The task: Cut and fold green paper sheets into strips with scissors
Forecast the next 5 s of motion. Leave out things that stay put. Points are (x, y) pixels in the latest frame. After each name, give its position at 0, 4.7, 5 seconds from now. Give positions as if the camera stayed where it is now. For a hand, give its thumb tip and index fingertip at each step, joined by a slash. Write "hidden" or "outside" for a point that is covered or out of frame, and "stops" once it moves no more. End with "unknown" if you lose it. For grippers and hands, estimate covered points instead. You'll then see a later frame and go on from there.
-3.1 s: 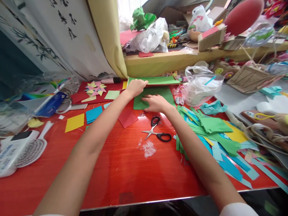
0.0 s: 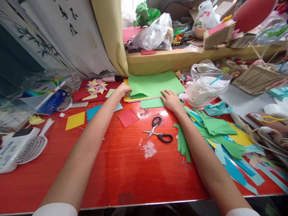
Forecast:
stack of large colored paper sheets: (154, 86) (149, 89) (149, 89)
large green paper sheets: (155, 84) (144, 77) (118, 100)
left hand: (134, 91)/(132, 89) (121, 76)/(126, 70) (116, 132)/(130, 117)
right hand: (161, 96)/(161, 92) (155, 78)/(150, 92) (141, 72)/(139, 77)

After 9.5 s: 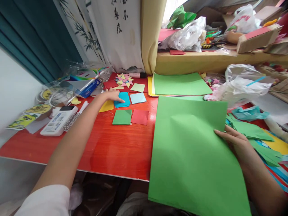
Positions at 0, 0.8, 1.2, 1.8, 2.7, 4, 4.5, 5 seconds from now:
large green paper sheets: (196, 150) (186, 151) stops
stack of bright blue paper squares: (122, 100) (120, 97) (119, 94) stops
left hand: (124, 103)/(119, 97) (117, 93)/(120, 88) (118, 96)/(116, 83) (119, 98)/(122, 87) (117, 99)/(119, 94) (132, 97)/(131, 96) unknown
right hand: (213, 131)/(212, 123) (126, 100)/(126, 88) (126, 95)/(125, 87) (127, 96)/(126, 91) (145, 90)/(143, 91) (144, 95)/(143, 95) (143, 97)/(144, 97) (144, 100)/(143, 98)

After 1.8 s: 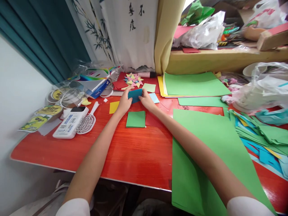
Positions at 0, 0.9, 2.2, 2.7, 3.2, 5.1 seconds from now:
left hand: (131, 99)/(134, 87) (128, 100)/(130, 95) (145, 98)/(144, 96) unknown
right hand: (139, 97)/(138, 91) (159, 91)/(157, 91) (157, 95)/(155, 95) (156, 98)/(157, 97) (157, 100)/(156, 99) unknown

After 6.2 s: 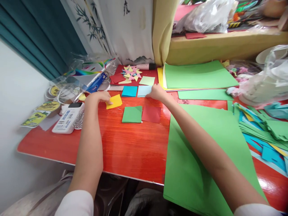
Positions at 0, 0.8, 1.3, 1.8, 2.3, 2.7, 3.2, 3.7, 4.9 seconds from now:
yellow paper squares: (114, 101) (118, 91) (115, 91) stops
stack of green paper squares: (132, 115) (132, 115) (132, 115) (134, 115) (127, 98) (127, 98) (128, 95) (126, 98) (96, 99)
left hand: (112, 104)/(111, 102) (113, 89)/(114, 82) (126, 112)/(126, 107) (129, 115)/(126, 110) (123, 99)/(123, 96) (123, 102)/(124, 101) (104, 101)/(107, 96) (103, 98)/(96, 92) (89, 98)/(90, 97)
right hand: (146, 97)/(153, 88) (146, 97)/(153, 89) (145, 108)/(142, 90) (142, 116)/(136, 101) (131, 97)/(131, 88) (132, 98)/(133, 96) (133, 96)/(133, 93) (131, 99)/(130, 95) (129, 102)/(126, 100)

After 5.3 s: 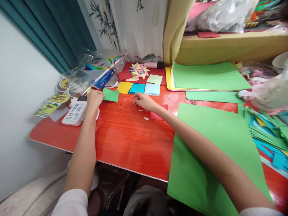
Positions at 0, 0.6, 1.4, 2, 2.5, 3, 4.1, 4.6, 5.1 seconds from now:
large green paper sheets: (216, 152) (216, 152) (216, 152) (216, 152) (216, 152) (216, 152) (231, 179) (183, 164) (168, 148)
stack of green paper squares: (111, 95) (111, 94) (113, 92) (102, 97) stops
red paper squares: (158, 114) (158, 114) (158, 114) (158, 112) (157, 113) (137, 95) (107, 96) stops
right hand: (137, 100)/(133, 100) (136, 102)/(133, 101) (159, 66)/(156, 64) (161, 63)/(157, 62) (157, 68)/(153, 69) (160, 67)/(154, 68) unknown

